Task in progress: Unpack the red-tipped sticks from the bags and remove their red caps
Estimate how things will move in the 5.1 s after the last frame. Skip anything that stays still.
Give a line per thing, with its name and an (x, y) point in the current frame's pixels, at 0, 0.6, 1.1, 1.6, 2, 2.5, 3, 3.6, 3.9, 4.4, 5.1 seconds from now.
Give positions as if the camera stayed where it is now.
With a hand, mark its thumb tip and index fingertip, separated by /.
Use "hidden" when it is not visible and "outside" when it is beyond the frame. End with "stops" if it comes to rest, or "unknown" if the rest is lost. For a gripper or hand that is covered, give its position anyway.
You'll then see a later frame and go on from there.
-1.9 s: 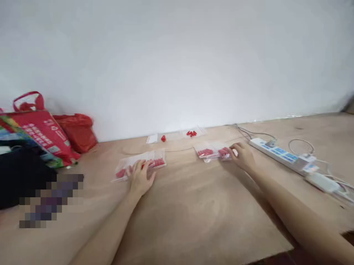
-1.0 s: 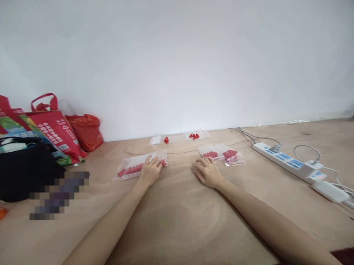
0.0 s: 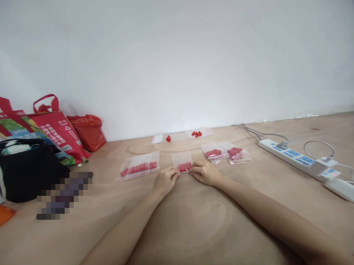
clear zip bag: (182, 163) (183, 162) (183, 163) (183, 164) (180, 164) (178, 162) (178, 164) (184, 165) (184, 165) (186, 168) (185, 170)
left hand: (178, 173)/(182, 176) (182, 174)/(184, 176) (181, 173)/(180, 175) (181, 173)/(180, 174) (182, 173)/(181, 174) (184, 170)/(186, 173) (176, 165)/(177, 167) (179, 172)/(180, 166) (182, 176)/(187, 173) (182, 174)/(181, 162) (182, 176)/(181, 165)
right hand: (191, 173)/(189, 173) (189, 172)/(192, 174) (190, 171)/(188, 173) (190, 172)/(187, 173) (190, 169)/(186, 173) (188, 170)/(186, 173) (191, 172)/(188, 176) (195, 168)/(195, 169) (199, 166)/(195, 163) (198, 173)/(193, 162) (193, 172)/(192, 167)

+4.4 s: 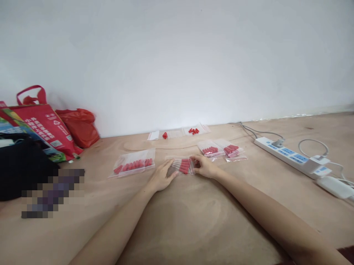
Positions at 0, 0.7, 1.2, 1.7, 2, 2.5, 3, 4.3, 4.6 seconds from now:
bunch of red-tipped sticks: hidden hidden hidden (185, 164) (187, 162) (197, 150) stops
left hand: (177, 172)/(176, 159) (178, 174)/(176, 163) (177, 175)/(174, 167) (178, 175)/(175, 166) stops
right hand: (193, 171)/(189, 160) (188, 169)/(187, 165) (187, 171)/(187, 168) (188, 168)/(190, 168) (189, 167)/(189, 163) (202, 147)/(201, 145) (197, 156)/(191, 153) (185, 178)/(182, 172) (185, 174)/(185, 171)

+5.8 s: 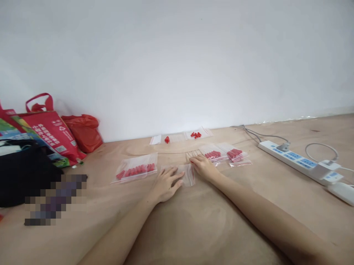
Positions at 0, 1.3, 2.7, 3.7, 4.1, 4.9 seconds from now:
clear zip bag: (180, 175) (151, 162) (156, 166) stops
clear zip bag: (136, 167) (136, 167) (176, 161) (176, 164) (175, 164) (178, 172)
left hand: (181, 181)/(184, 173) (146, 156)/(141, 152) (181, 172)/(187, 165) (176, 175)/(177, 177) (177, 173)/(180, 175) (176, 174)/(179, 170)
right hand: (193, 162)/(188, 162) (191, 174)/(189, 173) (192, 173)/(190, 169) (185, 171)/(183, 173) (182, 173)/(180, 175) (189, 178)/(188, 180)

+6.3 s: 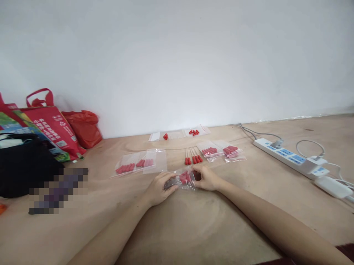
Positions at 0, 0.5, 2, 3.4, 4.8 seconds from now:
clear zip bag: (181, 180) (182, 179) (182, 179) (181, 180) (171, 191)
bunch of red-tipped sticks: (186, 177) (193, 175) (186, 160) (185, 158) (185, 158)
bunch of red-tipped sticks: hidden (183, 178) (183, 178) (185, 178) (209, 143)
left hand: (177, 186)/(179, 177) (174, 184)/(176, 177) (174, 170)/(177, 164) (174, 189)/(181, 177) (163, 185)/(164, 175)
right hand: (190, 184)/(187, 177) (198, 179)/(198, 176) (190, 159)/(187, 158) (190, 185)/(187, 176) (211, 144)/(210, 140)

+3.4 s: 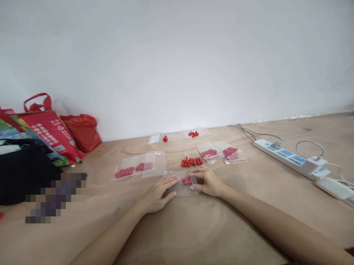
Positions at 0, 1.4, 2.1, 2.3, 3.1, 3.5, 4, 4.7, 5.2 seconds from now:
clear zip bag: (181, 183) (171, 195) (150, 165) (151, 165) (155, 167) stops
clear zip bag: (125, 169) (125, 169) (125, 169) (125, 169) (121, 158) (170, 166) (172, 170) (172, 169) (172, 173)
bunch of red-tipped sticks: (185, 181) (209, 145) (196, 157) (197, 156) (200, 158) stops
left hand: (175, 193)/(181, 180) (163, 188)/(164, 179) (141, 164)/(140, 163) (141, 165)/(140, 161) (115, 163)/(118, 162) (173, 172)/(176, 173) (174, 179)/(173, 184) (175, 179)/(177, 181) (168, 173)/(170, 176)
right hand: (191, 189)/(187, 179) (211, 147)/(210, 143) (197, 162)/(194, 162) (195, 164)/(194, 162) (192, 174)/(189, 174) (192, 175)/(189, 174) (187, 179)/(187, 177) (180, 179)/(178, 181) (181, 184)/(179, 187)

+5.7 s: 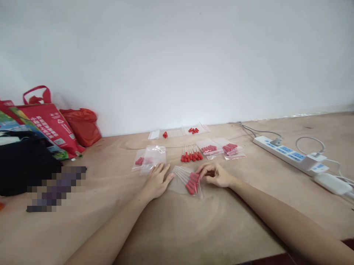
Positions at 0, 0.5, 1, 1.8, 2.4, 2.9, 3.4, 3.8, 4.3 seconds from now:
clear zip bag: (185, 181) (185, 180) (184, 181) (183, 183) (184, 185) (183, 183) (182, 181) (179, 182) (178, 184)
bunch of red-tipped sticks: hidden hidden hidden (186, 179) (187, 180) (190, 176) (192, 176) (208, 162) (195, 147)
left hand: (172, 175)/(170, 165) (177, 187)/(180, 173) (177, 186)/(179, 176) (176, 185)/(178, 177) (177, 187)/(180, 177) (176, 187)/(178, 175) (177, 185)/(177, 174) (169, 179)/(170, 172) (158, 169)/(159, 165)
right hand: (201, 180)/(201, 181) (195, 184)/(194, 176) (190, 194)/(191, 178) (191, 192)/(186, 183) (190, 192)/(187, 181) (194, 182)/(190, 177) (192, 184)/(190, 179) (212, 164)/(209, 160) (195, 148)/(193, 145)

